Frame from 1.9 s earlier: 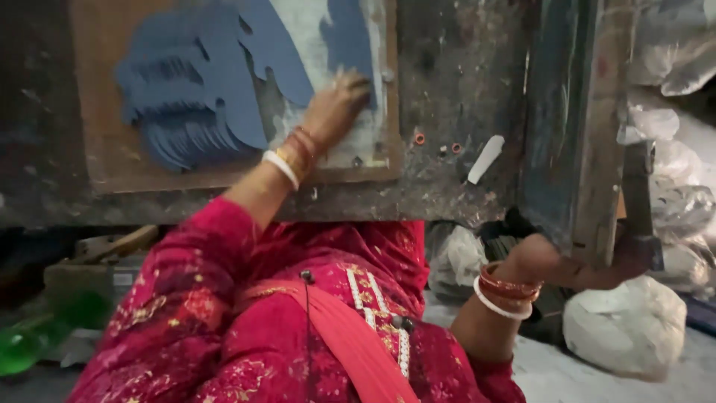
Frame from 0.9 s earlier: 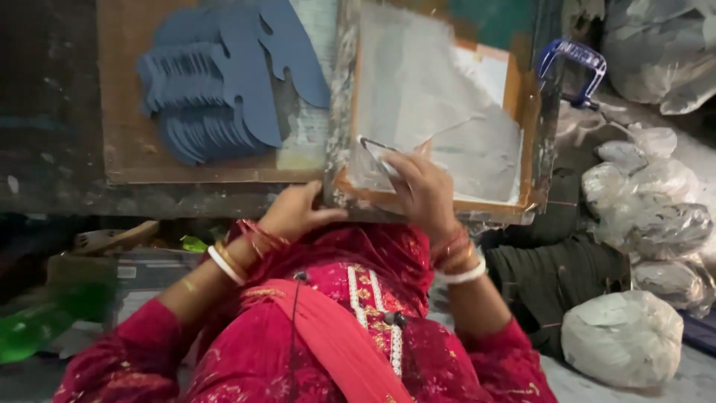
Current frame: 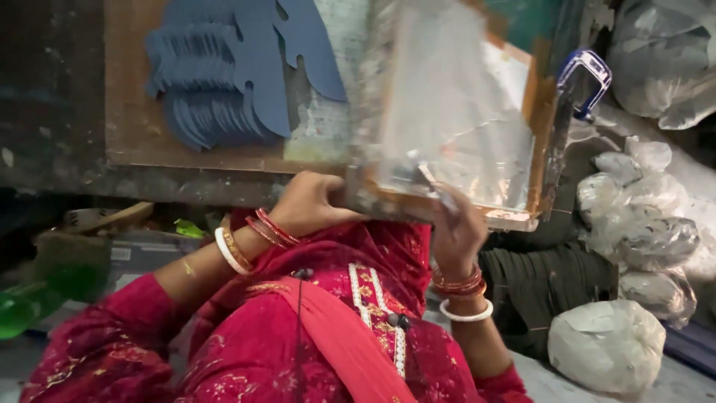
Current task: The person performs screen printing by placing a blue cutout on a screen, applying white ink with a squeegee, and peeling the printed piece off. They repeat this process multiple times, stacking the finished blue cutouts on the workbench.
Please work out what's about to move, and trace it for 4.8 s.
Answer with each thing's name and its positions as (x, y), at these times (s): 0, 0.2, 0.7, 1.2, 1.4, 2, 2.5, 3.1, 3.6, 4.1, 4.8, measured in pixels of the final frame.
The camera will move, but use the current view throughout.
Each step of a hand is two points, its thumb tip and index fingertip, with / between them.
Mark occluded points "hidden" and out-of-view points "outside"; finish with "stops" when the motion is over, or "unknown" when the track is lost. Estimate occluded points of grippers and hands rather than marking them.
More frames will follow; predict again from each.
wooden screen printing frame: (459, 95) (529, 101) (632, 102) (616, 106) (623, 119) (568, 115) (444, 87) (445, 90) (582, 105) (619, 102) (606, 125)
small ink-covered squeegee: (434, 185) (556, 192) (694, 232) (677, 219) (690, 213) (598, 186) (404, 67) (386, 181) (613, 198) (667, 218) (670, 219)
blue cutout: (394, 95) (394, 95) (404, 22) hidden hidden hidden hidden hidden hidden hidden hidden
blue cutout: (311, 45) (311, 45) (311, 45) (395, 28) (409, 8) (389, 83) hidden hidden (391, 93) hidden hidden
left hand: (361, 216)/(343, 197) (384, 182)/(389, 171) (364, 10)/(361, 4) (377, 105)/(386, 86) (395, 93)/(404, 76) (372, 175)/(385, 163) (339, 205)/(312, 193) (341, 205)/(310, 194) (367, 110)/(366, 98) (301, 64)/(291, 32) (320, 124)/(319, 119)
right hand: (437, 201)/(441, 186) (540, 228)/(557, 212) (652, 273)/(682, 254) (644, 251)/(668, 240) (660, 246)/(674, 231) (587, 234)/(610, 222) (403, 72)/(409, 63) (402, 203)/(386, 182) (593, 231)/(605, 219) (636, 249)/(663, 243) (625, 259)/(662, 240)

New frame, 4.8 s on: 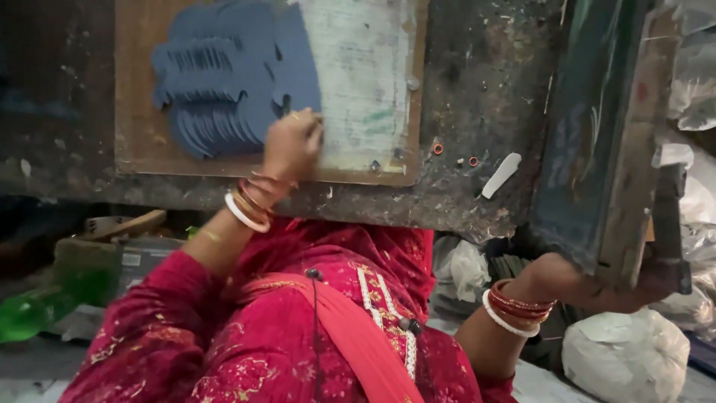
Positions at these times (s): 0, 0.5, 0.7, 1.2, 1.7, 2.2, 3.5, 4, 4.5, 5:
wooden screen printing frame: (602, 134) (595, 139) (599, 138) (519, 118) (455, 102) (452, 104) (580, 113) (603, 100) (598, 122) (555, 120)
small ink-covered squeegee: (669, 226) (647, 226) (646, 227) (513, 190) (494, 112) (409, 74) (645, 211) (664, 217) (663, 212) (590, 186)
blue cutout: (295, 62) (397, 37) (394, 74) (397, 97) hidden hidden (394, 99) hidden hidden hidden
blue cutout: hidden (309, 65) (309, 65) (309, 65) (309, 65) (309, 65) (309, 65) (316, 58) (395, 60) (390, 98)
left hand: (324, 134)/(323, 129) (392, 112)/(403, 102) (380, 149)/(394, 141) (384, 211)/(392, 203) (345, 212)/(328, 199) (348, 212)/(319, 197) (373, 84)/(366, 76) (348, 123)/(340, 116) (388, 139)/(400, 119) (381, 191)/(393, 177)
right hand: (625, 266)/(663, 249) (616, 252)/(639, 248) (614, 260)/(639, 258) (519, 227)/(529, 203) (498, 121)/(499, 107) (414, 80)/(418, 68) (625, 245)/(640, 236) (650, 243)/(653, 240) (652, 240)/(646, 239) (582, 214)/(597, 212)

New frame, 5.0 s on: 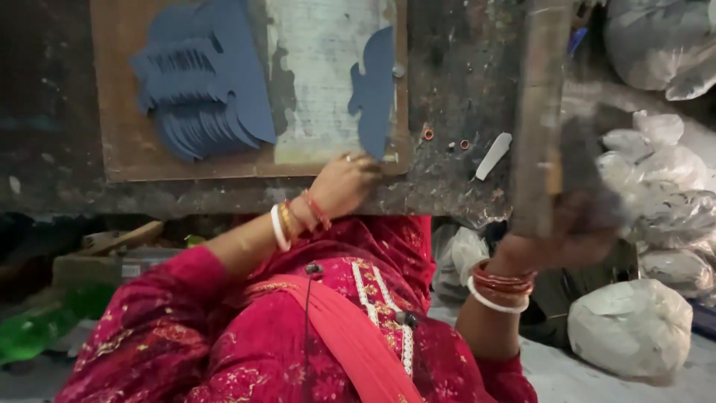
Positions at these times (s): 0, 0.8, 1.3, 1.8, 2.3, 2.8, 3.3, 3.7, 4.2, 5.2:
wooden screen printing frame: (543, 106) (433, 96) (451, 98) (611, 110) (610, 102) (606, 106) (606, 124) (604, 129) (445, 88) (471, 95)
small ink-covered squeegee: (582, 174) (374, 97) (452, 190) (694, 239) (695, 234) (693, 230) (690, 224) (686, 220) (390, 149) (457, 190)
blue cutout: (374, 93) hidden hidden (398, 105) hidden hidden hidden hidden hidden hidden
blue cutout: hidden hidden hidden hidden (246, 75) (243, 67) (376, 28) (371, 86) (373, 92) (378, 105)
left hand: (372, 189)/(383, 173) (333, 211)/(309, 207) (359, 239)/(365, 216) (373, 77)/(370, 67) (285, 150)/(273, 120) (269, 138)/(262, 133) (376, 108)/(383, 94) (371, 163)/(383, 148) (348, 200)/(339, 196) (383, 243)/(384, 211)
right hand: (574, 202)/(590, 199) (386, 116)/(371, 100) (450, 201)/(454, 186) (639, 274)/(685, 259) (646, 262)/(691, 247) (646, 259)/(708, 249) (638, 244)/(688, 220) (618, 274)/(691, 255) (402, 169)/(397, 151) (463, 208)/(467, 198)

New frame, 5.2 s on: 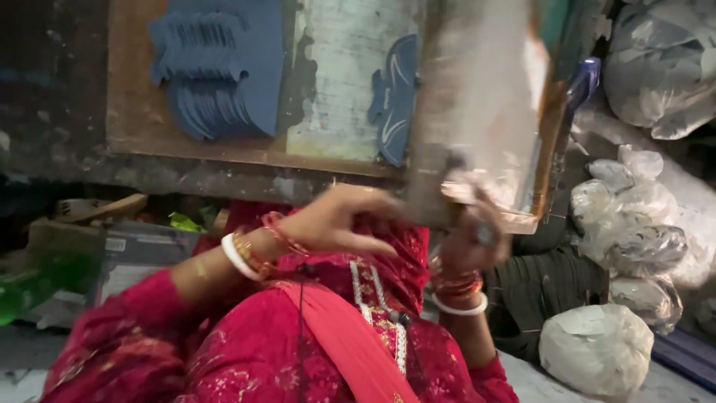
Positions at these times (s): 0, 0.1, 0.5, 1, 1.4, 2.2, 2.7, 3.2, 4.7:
wooden screen printing frame: (487, 95) (529, 103) (612, 108) (607, 107) (596, 118) (590, 134) (457, 93) (453, 98) (605, 131)
small ink-covered squeegee: (464, 188) (554, 199) (662, 237) (650, 232) (650, 220) (634, 211) (395, 124) (389, 126) (669, 237)
blue cutout: (395, 98) (395, 98) (395, 69) hidden hidden hidden hidden hidden hidden
blue cutout: hidden hidden hidden (257, 49) (327, 86) (394, 76) hidden hidden hidden
left hand: (388, 235)/(390, 203) (384, 190)/(390, 172) (383, 24)/(378, 18) (275, 141)/(274, 104) (344, 158)/(339, 141) (385, 160)/(398, 144) (349, 201)/(323, 186) (343, 206)/(313, 194) (274, 134)/(271, 122)
right hand: (468, 206)/(473, 197) (519, 221)/(534, 214) (626, 266)/(644, 260) (619, 258)/(637, 255) (618, 249)/(643, 244) (589, 266)/(619, 242) (403, 149)/(398, 127) (398, 146)/(383, 128) (621, 278)/(666, 273)

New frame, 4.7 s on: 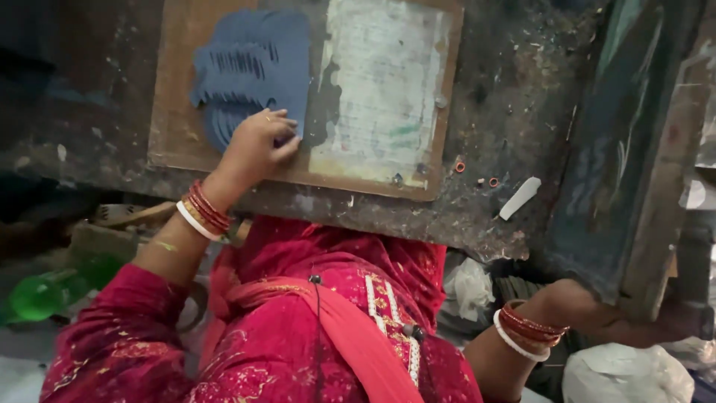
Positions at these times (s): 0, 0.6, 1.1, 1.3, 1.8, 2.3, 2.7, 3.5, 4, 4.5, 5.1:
wooden screen printing frame: (626, 157) (627, 161) (627, 162) (630, 168) (567, 145) (473, 117) (471, 115) (628, 142) (639, 140) (623, 137) (627, 159)
small ink-covered squeegee: (694, 269) (680, 255) (683, 255) (688, 260) (597, 221) (422, 75) (407, 173) (674, 256) (682, 261) (658, 242) (687, 264)
fanned stack of blue cutouts: (251, 81) (251, 81) (251, 81) (251, 81) (251, 81) (251, 81) (251, 81) (251, 81) (251, 81) (266, 80) (280, 70)
blue cutout: (289, 73) (431, 72) (420, 61) (413, 99) (408, 106) hidden hidden (438, 128) (441, 104) hidden hidden
left hand: (296, 145)/(294, 134) (414, 123)/(419, 110) (420, 129)/(420, 97) (403, 165)/(414, 135) (391, 224)/(399, 212) (360, 216)/(337, 204) (360, 218)/(332, 201) (416, 102)/(411, 100) (409, 81)/(415, 72) (264, 70)/(240, 35) (364, 178)/(375, 145)
right hand: (640, 308)/(690, 306) (640, 288)/(673, 280) (648, 290)/(678, 277) (644, 291)/(683, 282) (569, 265)/(582, 255) (423, 95)/(413, 75) (408, 193)/(398, 173) (630, 289)/(665, 286) (655, 282)/(674, 275) (631, 272)/(653, 278) (646, 301)/(669, 286)

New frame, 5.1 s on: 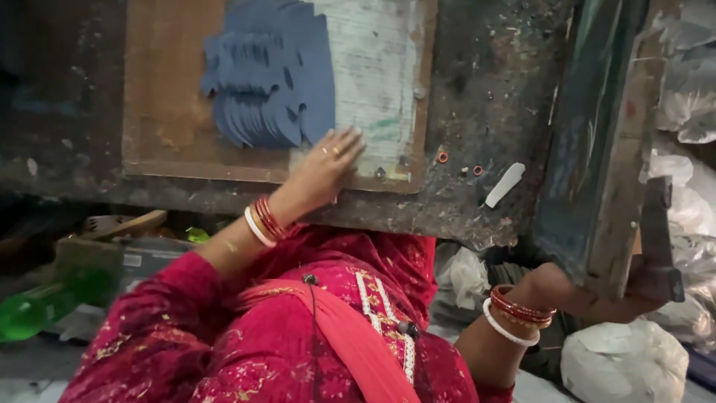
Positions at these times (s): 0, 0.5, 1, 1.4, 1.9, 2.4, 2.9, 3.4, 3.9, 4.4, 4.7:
wooden screen printing frame: (599, 140) (603, 154) (615, 156) (605, 162) (485, 117) (456, 107) (446, 109) (449, 103) (588, 133) (613, 121) (606, 137)
small ink-covered squeegee: (660, 237) (664, 242) (679, 239) (666, 229) (451, 180) (442, 182) (410, 42) (405, 184) (627, 222) (672, 246) (668, 249)
blue cutout: (314, 76) (312, 67) (395, 44) (396, 93) hidden hidden hidden hidden (397, 105) hidden hidden
blue cutout: hidden hidden (328, 82) (328, 82) (328, 82) (328, 82) (328, 82) (328, 82) (328, 82) (317, 51) (391, 58)
left hand: (349, 174)/(358, 141) (322, 135)/(320, 128) (400, 114)/(409, 102) (383, 172)/(397, 161) (365, 181)/(370, 193) (352, 213)/(320, 198) (352, 216)/(321, 199) (353, 211)/(325, 193) (374, 108)/(368, 103) (356, 118)/(342, 101) (383, 139)/(397, 124)
right hand: (624, 275)/(646, 260) (617, 295)/(666, 286) (638, 270)/(661, 257) (615, 268)/(666, 286) (469, 197)/(477, 181) (454, 194)/(454, 179) (411, 55)/(408, 38) (420, 203)/(406, 184) (594, 248)/(623, 246) (626, 283)/(672, 273) (623, 289)/(666, 274)

